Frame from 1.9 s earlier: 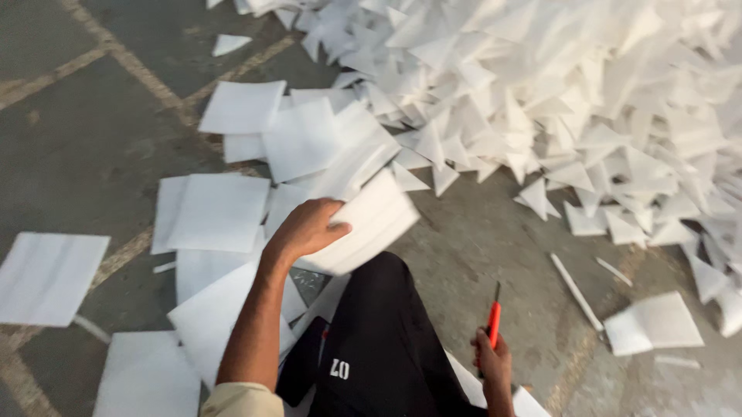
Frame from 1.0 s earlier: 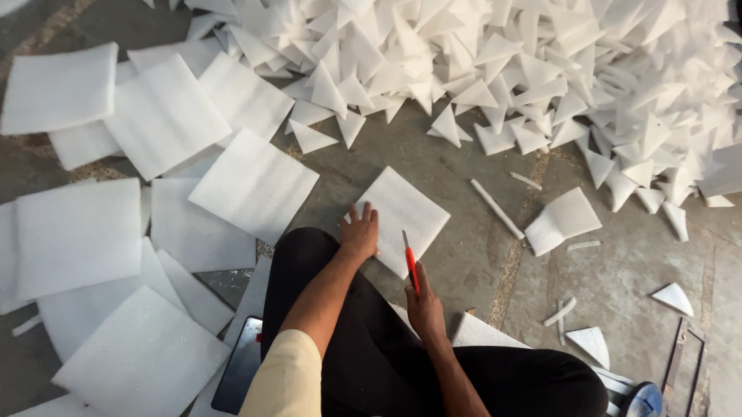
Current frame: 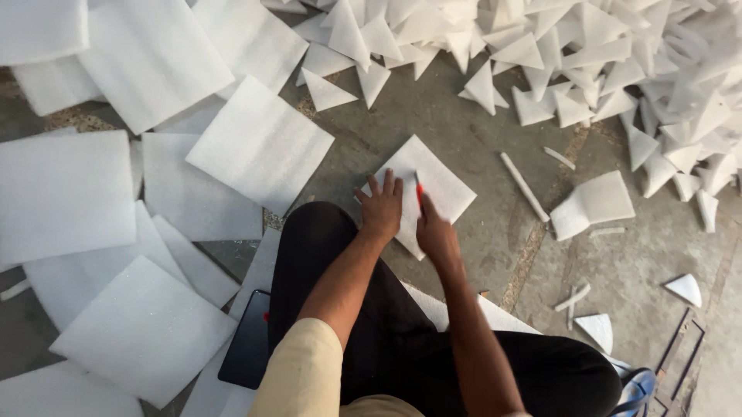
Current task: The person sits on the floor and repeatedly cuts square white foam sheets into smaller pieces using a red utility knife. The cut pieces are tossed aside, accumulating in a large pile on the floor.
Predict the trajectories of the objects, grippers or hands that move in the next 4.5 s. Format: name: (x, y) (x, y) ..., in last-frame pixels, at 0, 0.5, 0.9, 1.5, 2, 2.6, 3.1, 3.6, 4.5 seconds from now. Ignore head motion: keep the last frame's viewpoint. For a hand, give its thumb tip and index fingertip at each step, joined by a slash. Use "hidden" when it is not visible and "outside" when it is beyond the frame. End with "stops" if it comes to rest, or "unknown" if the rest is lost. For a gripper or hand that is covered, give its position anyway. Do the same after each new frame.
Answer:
red utility knife: (420, 195) (432, 285) (423, 216) (419, 169) (431, 289) (425, 181) (425, 286) (430, 259) (432, 252)
square white foam sheet: (415, 197) (414, 193) (417, 200) (417, 195) (421, 201) (420, 204) (421, 201) (424, 206) (427, 206)
left hand: (392, 213)/(397, 176) (400, 223)/(400, 209) (399, 232)/(400, 180) (398, 228)/(399, 179) (406, 233)/(399, 193) (407, 238)/(401, 181) (404, 233)/(400, 185) (408, 234)/(407, 197) (408, 225)/(411, 182)
right hand: (421, 215)/(424, 187) (435, 317)/(441, 285) (422, 245)/(431, 217) (422, 191)/(425, 165) (438, 320)/(439, 288) (425, 205)/(432, 178) (428, 316)/(432, 286) (429, 289)/(438, 261) (437, 279)/(437, 251)

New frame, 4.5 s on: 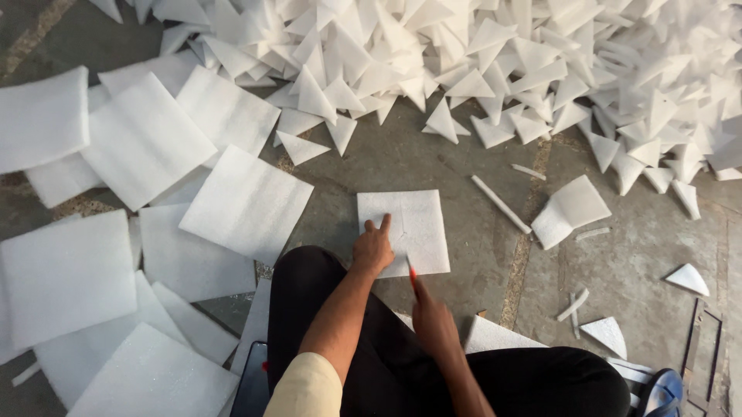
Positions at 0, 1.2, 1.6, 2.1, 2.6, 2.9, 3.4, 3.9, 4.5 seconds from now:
red utility knife: (413, 276) (453, 252) (440, 260) (440, 267) (446, 286) (441, 284) (440, 269) (481, 267) (461, 267)
square white foam sheet: (403, 233) (417, 264) (415, 263) (411, 280) (427, 312) (423, 304) (430, 314) outside hidden
left hand: (388, 254)/(385, 214) (403, 244)/(400, 232) (417, 256)/(408, 241) (405, 254)/(403, 238) (424, 314)/(424, 286) (417, 310)/(411, 281) (427, 318)/(417, 272) (394, 23)/outside (287, 240)/(261, 202)
right hand: (420, 301)/(417, 274) (442, 265)/(436, 262) (430, 267)/(425, 259) (420, 284)/(421, 276) (427, 307)/(446, 278) (429, 312)/(437, 290) (451, 282)/(448, 281) (489, 276)/(466, 273) (452, 279)/(449, 273)

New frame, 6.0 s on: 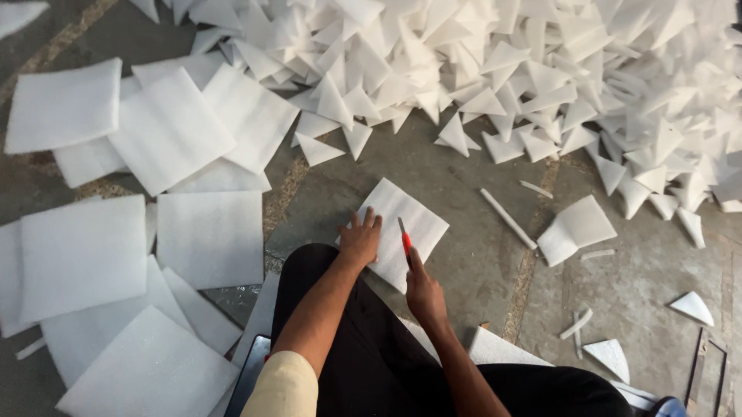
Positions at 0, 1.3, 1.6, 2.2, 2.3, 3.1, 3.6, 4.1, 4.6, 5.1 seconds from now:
red utility knife: (406, 243) (414, 309) (405, 260) (395, 197) (398, 219) (406, 229) (406, 246) (418, 301) (417, 229) (417, 242)
square white foam sheet: (394, 233) (393, 224) (398, 231) (398, 233) (397, 230) (402, 237) (401, 233) (412, 242) stops
left hand: (374, 261)/(378, 217) (379, 243)/(378, 234) (382, 265)/(380, 215) (381, 265)/(380, 217) (381, 264)/(380, 215) (391, 270)/(384, 220) (391, 266)/(383, 218) (390, 254)/(387, 253) (400, 270)/(397, 223) (401, 267)/(398, 222)
right hand: (409, 274)/(415, 246) (423, 344)/(423, 312) (411, 287)/(415, 262) (399, 217)/(400, 197) (404, 239)/(404, 219) (409, 254)/(414, 231) (411, 272)/(413, 251) (425, 334)/(429, 304) (419, 255)/(425, 231) (422, 267)/(424, 247)

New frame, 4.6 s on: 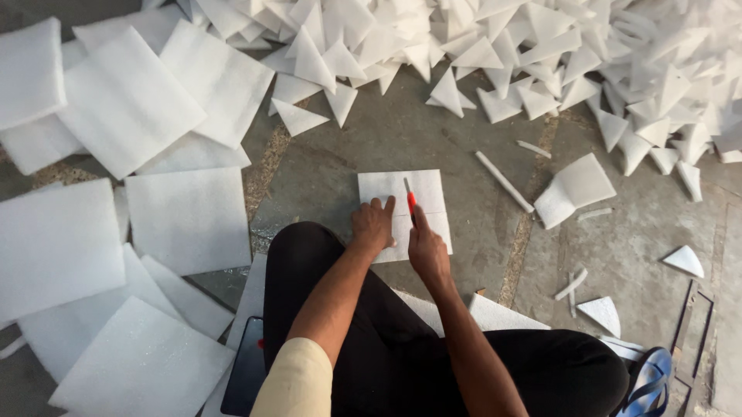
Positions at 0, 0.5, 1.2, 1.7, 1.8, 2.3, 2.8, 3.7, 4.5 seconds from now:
red utility knife: (412, 203) (411, 216) (465, 244) (459, 236) (449, 244) (453, 241) (422, 272) (483, 246) (513, 240)
square white foam sheet: (405, 215) (405, 214) (425, 242) (430, 248) (429, 245) (426, 243) (396, 220) (377, 235) (469, 245)
left hand: (394, 245)/(390, 196) (395, 241)/(391, 194) (401, 243)/(394, 212) (434, 238)/(423, 226) (444, 246)/(429, 229) (410, 232)/(413, 226) (396, 226)/(392, 213) (366, 221)/(357, 210) (492, 226)/(496, 180)
right hand: (414, 230)/(419, 204) (417, 242)/(418, 220) (460, 260)/(464, 251) (448, 249)/(442, 247) (442, 252)/(434, 247) (433, 256)/(431, 252) (423, 285)/(429, 270) (458, 263)/(467, 256) (510, 257)/(488, 253)

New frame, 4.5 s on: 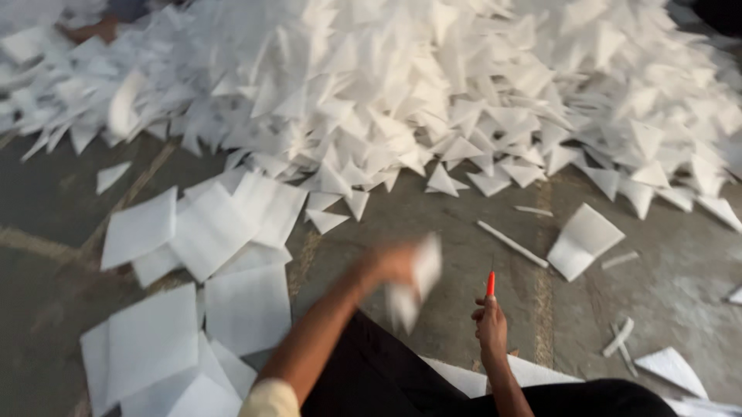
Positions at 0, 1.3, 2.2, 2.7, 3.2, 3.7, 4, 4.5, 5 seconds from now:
red utility knife: (490, 284) (435, 281) (450, 292) (419, 297) (379, 238) (385, 262) (412, 344) (400, 303) (382, 237)
square white foam sheet: (153, 342) (128, 333) (376, 267) (379, 265) (370, 260) stops
left hand: (427, 258)/(424, 224) (218, 338)/(175, 330) (345, 265)/(317, 256) (381, 299)/(368, 259) (383, 301)/(369, 259) (382, 301)/(368, 258) (382, 297)/(373, 267) (380, 302)/(372, 260) (383, 305)/(373, 260)
right hand: (489, 298)/(475, 302) (438, 290)/(432, 300) (441, 311)/(445, 301) (419, 314)/(426, 293) (385, 261)/(383, 238) (394, 280)/(390, 261) (423, 370)/(417, 339) (408, 327)/(409, 300) (387, 255)/(387, 235)

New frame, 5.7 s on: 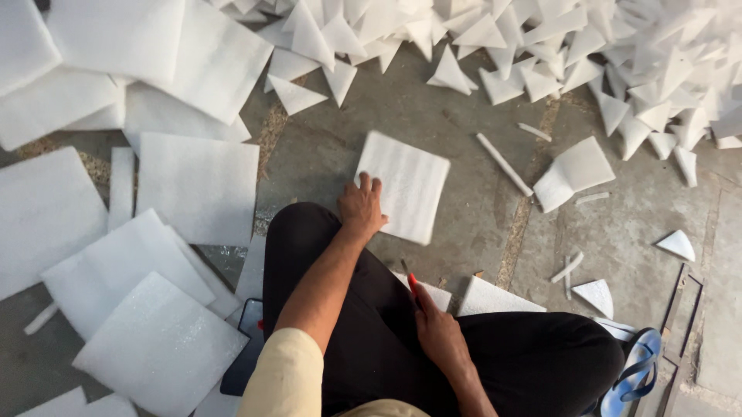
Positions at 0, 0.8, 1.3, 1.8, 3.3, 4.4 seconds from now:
red utility knife: (413, 284) (400, 167) (413, 283) (416, 214) (468, 235) (455, 230)
square white foam sheet: (400, 186) (398, 192) (406, 196) (410, 197) (421, 227) (427, 232)
left hand: (386, 224)/(376, 179) (387, 227)/(379, 174) (390, 214)/(382, 196) (397, 227)/(395, 179) (394, 211)/(378, 190) (423, 226)/(424, 203)
right hand: (420, 310)/(421, 279) (403, 194)/(407, 169) (420, 313)/(421, 281) (419, 242)/(425, 214) (456, 247)/(458, 239) (431, 244)/(428, 241)

